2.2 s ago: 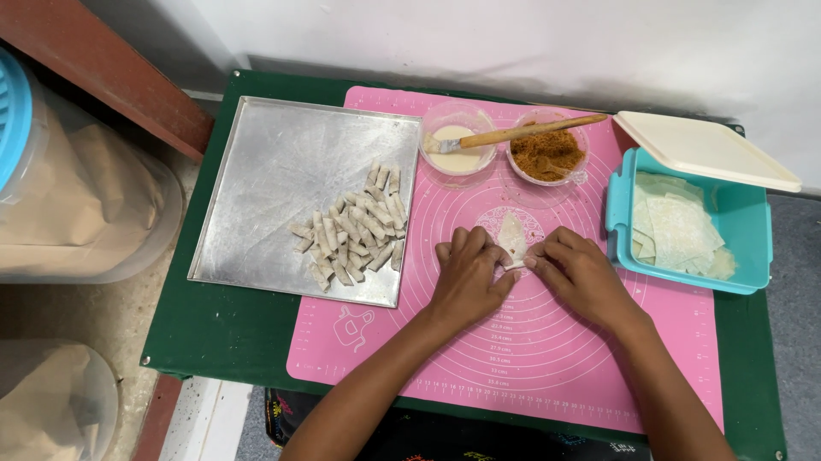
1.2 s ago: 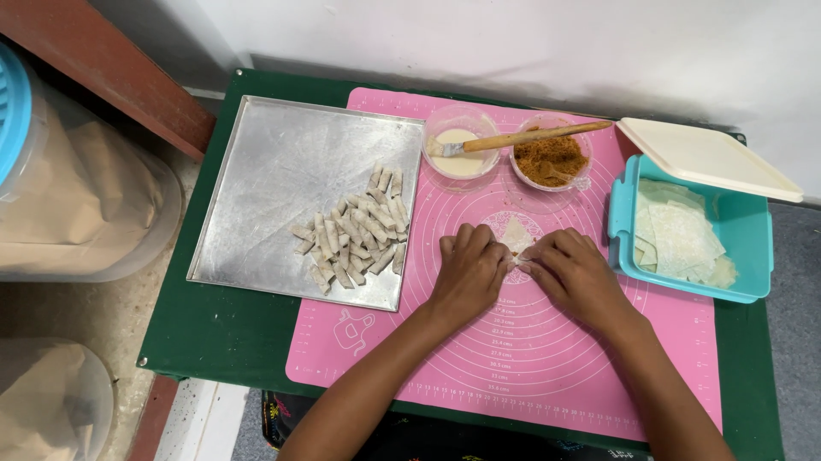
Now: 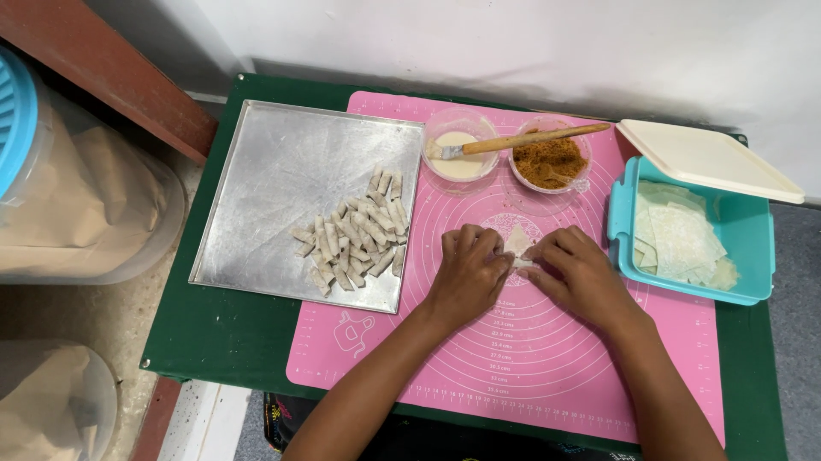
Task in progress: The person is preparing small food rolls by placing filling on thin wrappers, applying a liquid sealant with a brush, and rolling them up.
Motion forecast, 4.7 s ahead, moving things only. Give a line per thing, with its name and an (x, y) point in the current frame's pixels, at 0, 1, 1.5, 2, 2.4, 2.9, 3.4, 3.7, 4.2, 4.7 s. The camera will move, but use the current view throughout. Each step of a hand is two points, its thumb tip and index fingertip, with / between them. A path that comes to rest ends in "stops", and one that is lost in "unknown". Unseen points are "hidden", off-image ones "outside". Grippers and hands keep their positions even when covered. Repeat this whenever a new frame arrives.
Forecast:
small rolled pastry wrapper: (518, 252) (517, 250) (518, 252) (518, 249) (514, 253) (518, 252) (522, 245) (520, 242) (519, 232) (509, 239)
left hand: (509, 265)/(505, 268) (508, 263)/(508, 260) (510, 259)/(513, 247) (507, 257)/(508, 252) (509, 260)/(504, 252) (508, 257)/(508, 253) (509, 251)/(510, 251) (502, 247)/(503, 248) (504, 239)/(508, 234) (500, 255)/(497, 240)
right hand: (525, 269)/(529, 259) (526, 265)/(527, 258) (524, 263)/(521, 255) (524, 259)/(522, 249) (525, 258)/(522, 249) (523, 260)/(524, 250) (528, 250)/(525, 243) (532, 251)/(527, 239) (526, 243)/(525, 230) (514, 254)/(515, 244)

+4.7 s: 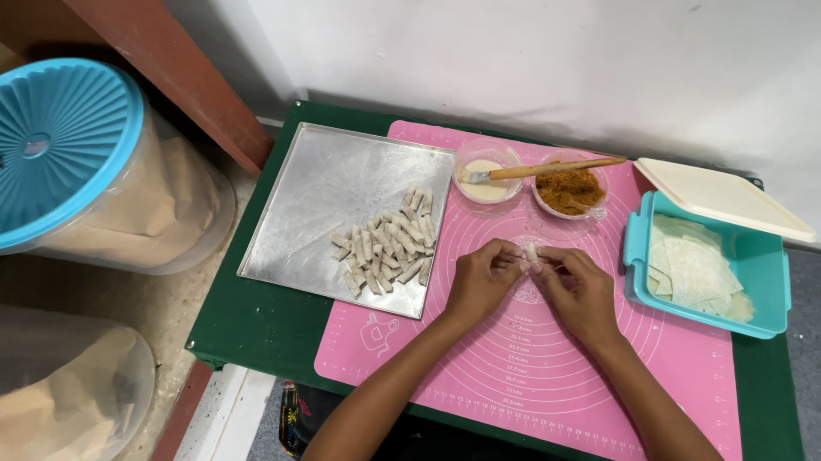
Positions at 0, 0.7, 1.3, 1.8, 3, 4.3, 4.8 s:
small rolled pastry wrapper: (531, 255) (389, 273) (381, 273) hidden hidden hidden hidden
triangular pastry wrapper: hidden hidden hidden hidden (707, 250) (532, 265) (543, 272)
left hand: (522, 269)/(520, 256) (391, 278)/(382, 272) (381, 270)/(376, 264) (573, 288)/(582, 277) (671, 271)/(676, 223) (515, 274)/(504, 269) (521, 265)/(521, 260)
right hand: (535, 269)/(537, 259) (388, 269)/(397, 259) (442, 270)/(441, 271) (693, 256)/(694, 260) (735, 265)/(733, 258) (548, 270)/(550, 262) (580, 247)/(587, 244)

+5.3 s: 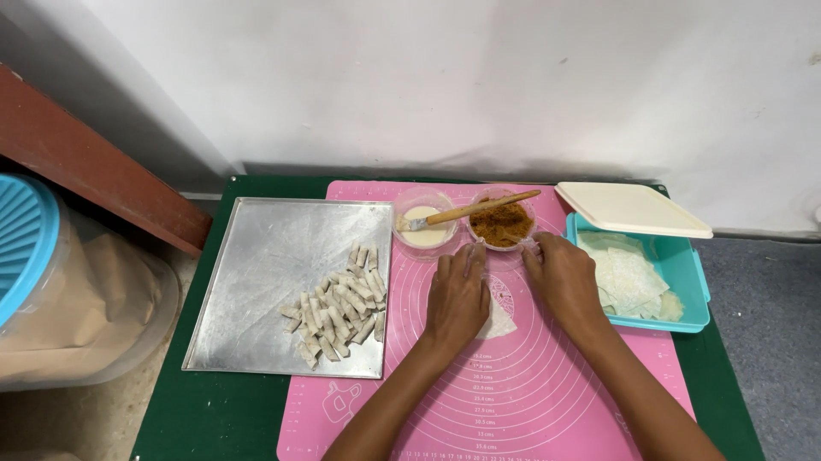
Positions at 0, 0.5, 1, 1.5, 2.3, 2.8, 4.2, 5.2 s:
small clear plastic spoon: (522, 239) (528, 225) (520, 241) (515, 237) (503, 307) (494, 317) (516, 254) hidden
left hand: (481, 285)/(481, 247) (479, 287)/(482, 249) (480, 288)/(481, 248) (477, 290)/(479, 250) (461, 318)/(463, 300) (466, 323)/(466, 309) (490, 296)/(482, 249) (430, 269)/(422, 242)
right hand: (525, 252)/(536, 241) (539, 234)/(542, 230) (529, 250)/(532, 244) (527, 252)/(530, 243) (524, 317)/(528, 308) (516, 327)/(515, 323) (534, 273)/(532, 261) (494, 224)/(511, 207)

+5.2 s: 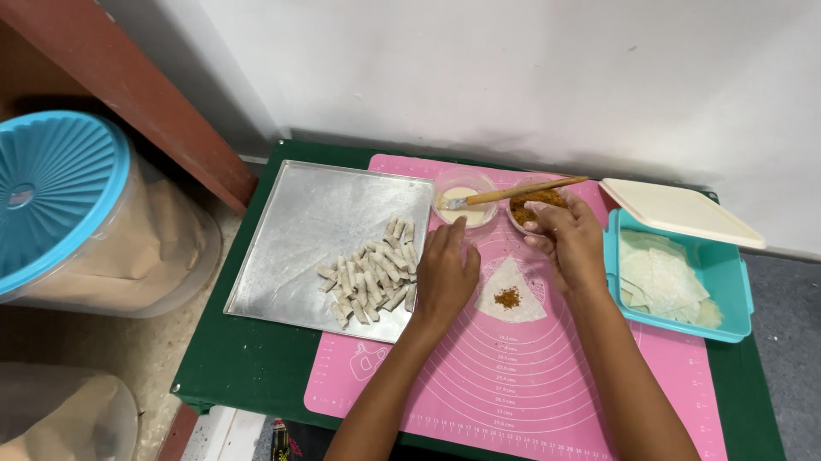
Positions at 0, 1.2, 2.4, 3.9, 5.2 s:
wooden-handled brush: (513, 192) (555, 235) (598, 280) (557, 200) (512, 185)
left hand: (469, 246)/(464, 219) (462, 257)/(461, 229) (496, 283)/(493, 276) (459, 247)/(454, 217) (477, 271)/(479, 265)
right hand: (539, 208)/(557, 195) (582, 238)/(580, 232) (626, 280)/(623, 277) (592, 195)/(581, 201) (474, 311)/(489, 305)

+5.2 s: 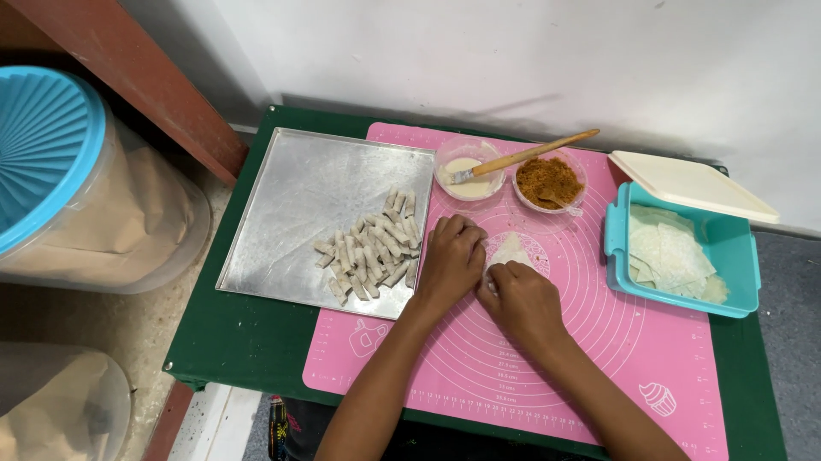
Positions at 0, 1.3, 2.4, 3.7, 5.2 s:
left hand: (481, 246)/(484, 241) (505, 289)/(500, 273) (504, 299)/(503, 266) (503, 296)/(496, 296) (502, 293)/(499, 284)
right hand: (478, 287)/(492, 281) (531, 292)/(548, 292) (514, 288)/(514, 291) (524, 290)/(521, 286) (523, 292)/(525, 281)

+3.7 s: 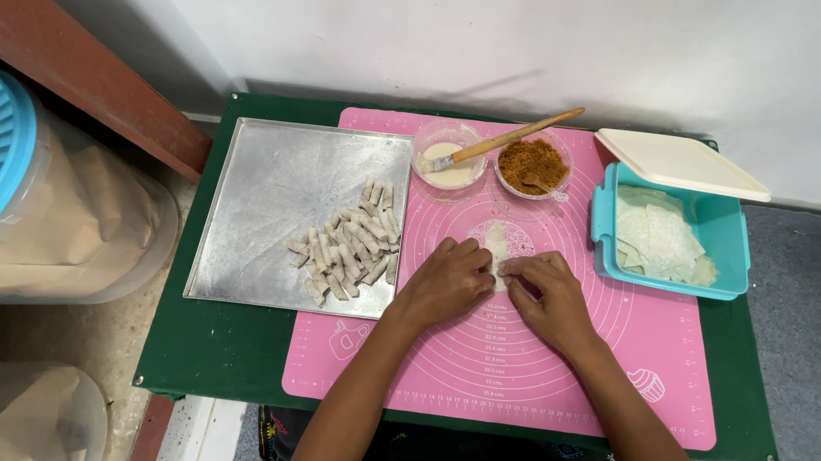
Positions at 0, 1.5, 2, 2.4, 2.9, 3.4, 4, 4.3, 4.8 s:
left hand: (487, 289)/(480, 289) (487, 285)/(483, 276) (489, 271)/(482, 270) (489, 274)/(487, 269) (485, 269)/(483, 264) (488, 263)/(489, 260) (489, 267)/(486, 256) stops
right hand: (509, 283)/(505, 279) (508, 284)/(509, 273) (504, 266)/(515, 272) (506, 266)/(518, 267) (505, 267)/(507, 259) (511, 264)/(514, 256) (505, 265)/(503, 257) stops

